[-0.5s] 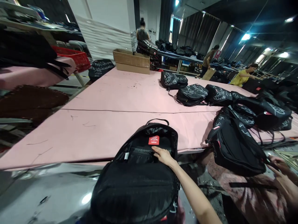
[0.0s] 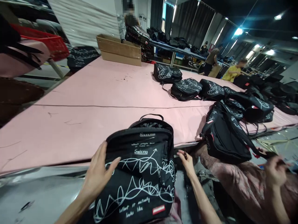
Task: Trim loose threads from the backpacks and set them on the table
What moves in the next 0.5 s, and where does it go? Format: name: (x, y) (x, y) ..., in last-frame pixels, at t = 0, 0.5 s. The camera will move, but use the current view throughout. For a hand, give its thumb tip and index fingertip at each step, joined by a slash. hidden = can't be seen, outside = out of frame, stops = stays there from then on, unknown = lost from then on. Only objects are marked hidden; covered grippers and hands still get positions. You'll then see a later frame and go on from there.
black backpack with white Success print: (137, 174) (136, 165)
small black thread snips: (185, 155) (177, 163)
left hand: (116, 155)/(106, 140) (172, 164)/(166, 160)
right hand: (180, 154)/(177, 152) (175, 161)/(173, 159)

